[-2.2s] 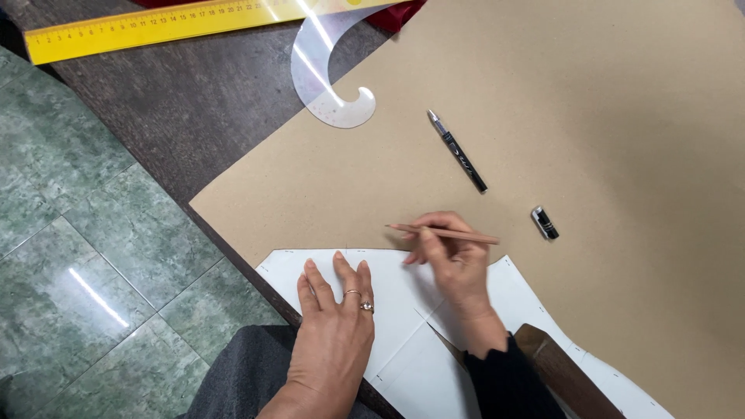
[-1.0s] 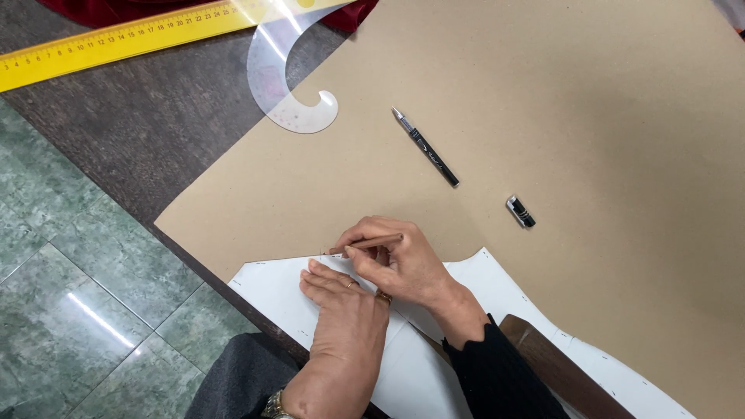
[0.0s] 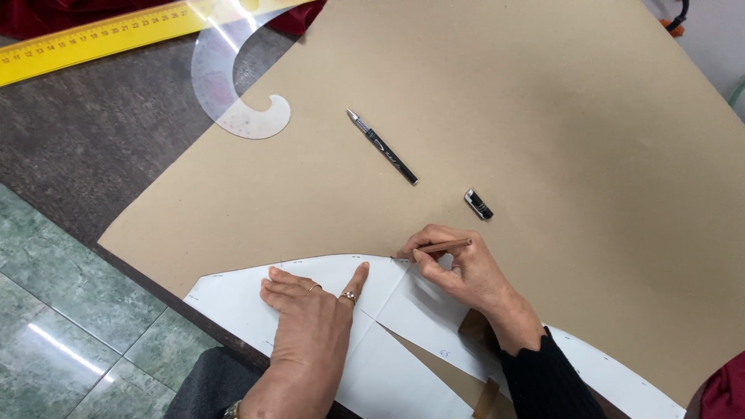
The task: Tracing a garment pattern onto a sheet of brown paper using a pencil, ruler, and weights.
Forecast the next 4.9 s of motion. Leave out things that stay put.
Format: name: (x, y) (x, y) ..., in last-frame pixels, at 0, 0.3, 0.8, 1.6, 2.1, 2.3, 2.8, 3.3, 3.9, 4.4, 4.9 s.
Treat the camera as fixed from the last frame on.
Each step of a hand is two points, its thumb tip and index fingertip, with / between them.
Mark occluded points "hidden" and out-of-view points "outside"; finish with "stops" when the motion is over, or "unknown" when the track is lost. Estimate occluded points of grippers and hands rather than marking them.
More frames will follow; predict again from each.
brown wooden pencil: (435, 248) (447, 247) (446, 250) (445, 248) (469, 249) (455, 254) (445, 252) (477, 242) (481, 239) (491, 235) (508, 239)
left hand: (322, 300)/(363, 266) (331, 303)/(364, 265) (341, 290)/(390, 269) (343, 293)/(393, 268) (365, 309)/(391, 265) (373, 313)/(386, 270) (383, 311)/(407, 272) (388, 311)/(410, 271) (401, 336)/(404, 304) (421, 321)/(416, 307) (417, 317)/(421, 293)
right hand: (416, 252)/(405, 258) (425, 249)/(414, 255) (424, 253)/(415, 254) (425, 252)/(416, 256) (447, 248)/(433, 252) (441, 257)/(428, 258) (428, 257)/(416, 256) (458, 247)/(447, 250) (466, 245)/(454, 247) (470, 239)/(460, 242) (488, 239)/(482, 238)

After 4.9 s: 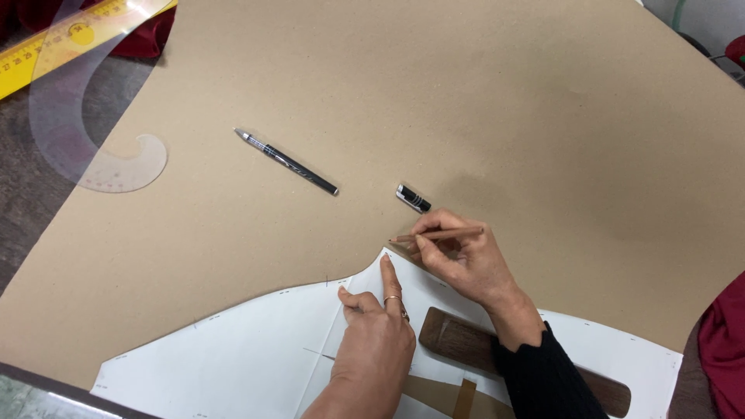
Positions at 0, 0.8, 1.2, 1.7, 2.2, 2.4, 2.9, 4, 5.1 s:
brown wooden pencil: (438, 235) (435, 246) (435, 245) (499, 277) (498, 283) (506, 288) (545, 305) (624, 327) (672, 347)
left hand: (376, 328)/(379, 300) (381, 316)/(398, 273) (386, 320)/(413, 279) (383, 321)/(419, 281) (386, 335)/(435, 293) (386, 336)/(434, 296) (383, 337)/(435, 299) (351, 330)/(413, 284) (615, 394)/(580, 336)
right hand: (416, 240)/(410, 240) (414, 248)/(403, 249) (418, 246)/(407, 250) (480, 280)/(464, 288) (480, 288)/(468, 285) (489, 294)/(479, 292) (527, 311)/(515, 311) (608, 329)/(594, 334) (650, 345)/(639, 346)

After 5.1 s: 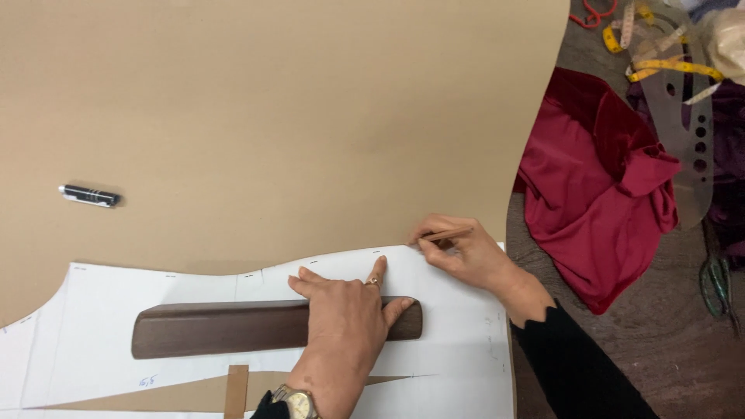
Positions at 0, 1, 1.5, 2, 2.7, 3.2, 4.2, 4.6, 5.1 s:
brown wooden pencil: (442, 235) (501, 240) (526, 241) (553, 251) (563, 284) (557, 282) (564, 329) (559, 302) (569, 411)
left hand: (409, 304)/(380, 258) (408, 312)/(448, 258) (470, 325)/(466, 293) (473, 311)/(474, 285) (443, 307)/(485, 277) (448, 309)/(492, 280) (444, 311)/(486, 304) (446, 321)/(488, 334) (449, 329)/(492, 347)
right hand: (422, 242)/(413, 247) (478, 246)/(471, 248) (501, 244)/(491, 248) (533, 252)/(522, 251) (546, 271)/(538, 258) (543, 270)/(536, 256) (549, 320)/(540, 309) (550, 294)/(537, 283) (556, 399)/(540, 387)

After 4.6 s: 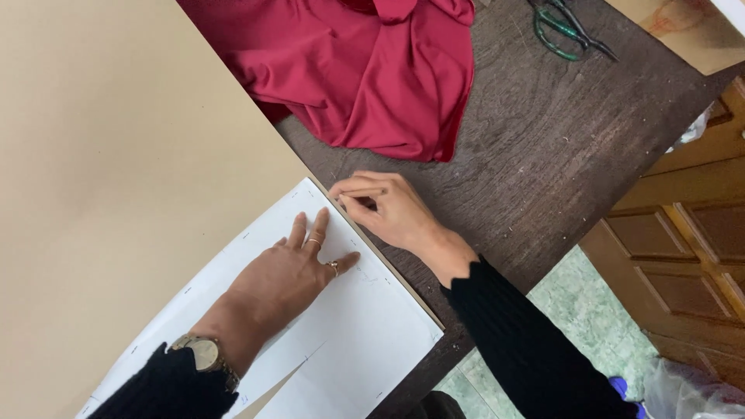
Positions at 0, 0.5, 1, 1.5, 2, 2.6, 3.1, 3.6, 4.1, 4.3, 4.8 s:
brown wooden pencil: (360, 193) (435, 278) (434, 278) (477, 331) (485, 337) (432, 302) (132, 387) outside outside outside outside
left hand: (287, 289)/(345, 263) (295, 294)/(360, 268) (366, 346)/(389, 300) (373, 341)/(421, 321) (381, 339)/(431, 325) (368, 390)/(398, 355) outside outside outside outside outside
right hand: (343, 195)/(329, 193) (414, 279)/(400, 277) (414, 278)/(401, 277) (456, 332)/(444, 330) (463, 338)/(451, 338) (415, 300)/(393, 285) (116, 404)/(86, 401) outside outside outside outside

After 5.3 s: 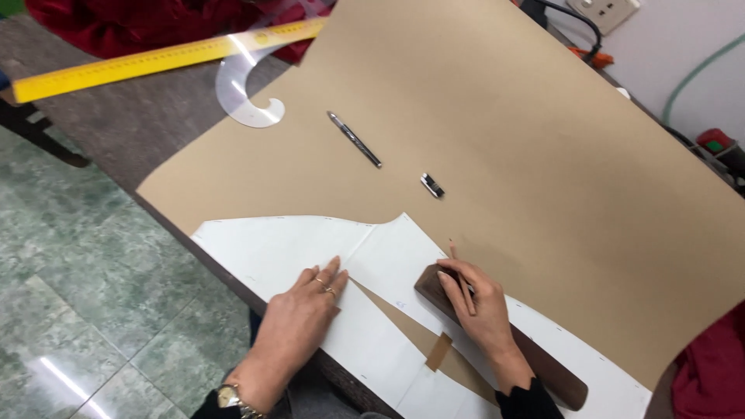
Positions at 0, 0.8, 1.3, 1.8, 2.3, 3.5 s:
brown wooden pencil: (462, 279) (466, 274) (488, 245) (448, 208) (448, 213) (446, 202)
left hand: (330, 308)/(342, 272) (311, 303)/(332, 273) (313, 302)/(330, 272) (315, 295)/(326, 274) (313, 284)/(331, 271) (344, 297)/(349, 280)
right hand: (442, 278)/(438, 264) (446, 274)/(441, 260) (472, 240)/(463, 223) (432, 199)/(416, 203) (428, 207)/(420, 208) (432, 200)/(419, 191)

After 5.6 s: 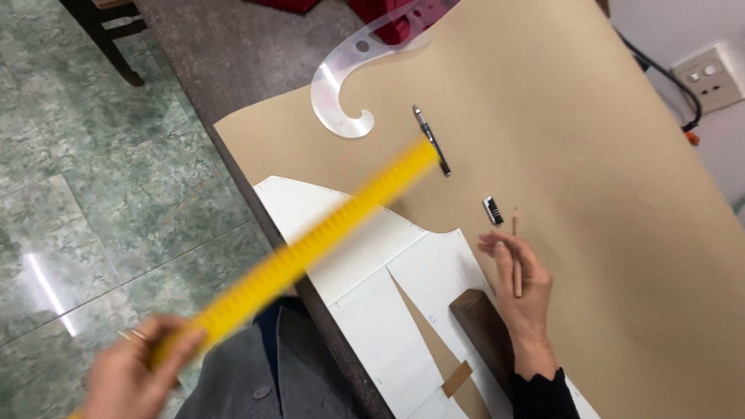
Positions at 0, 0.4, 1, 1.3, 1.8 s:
brown wooden pencil: (517, 253) (506, 251) (492, 257) stops
long yellow ruler: (274, 277) (301, 299) (345, 334) (342, 328) (348, 326)
right hand: (499, 248)/(489, 240) (488, 254)/(478, 238) (472, 263)/(468, 242) (469, 261)/(464, 244) (466, 261)/(465, 244)

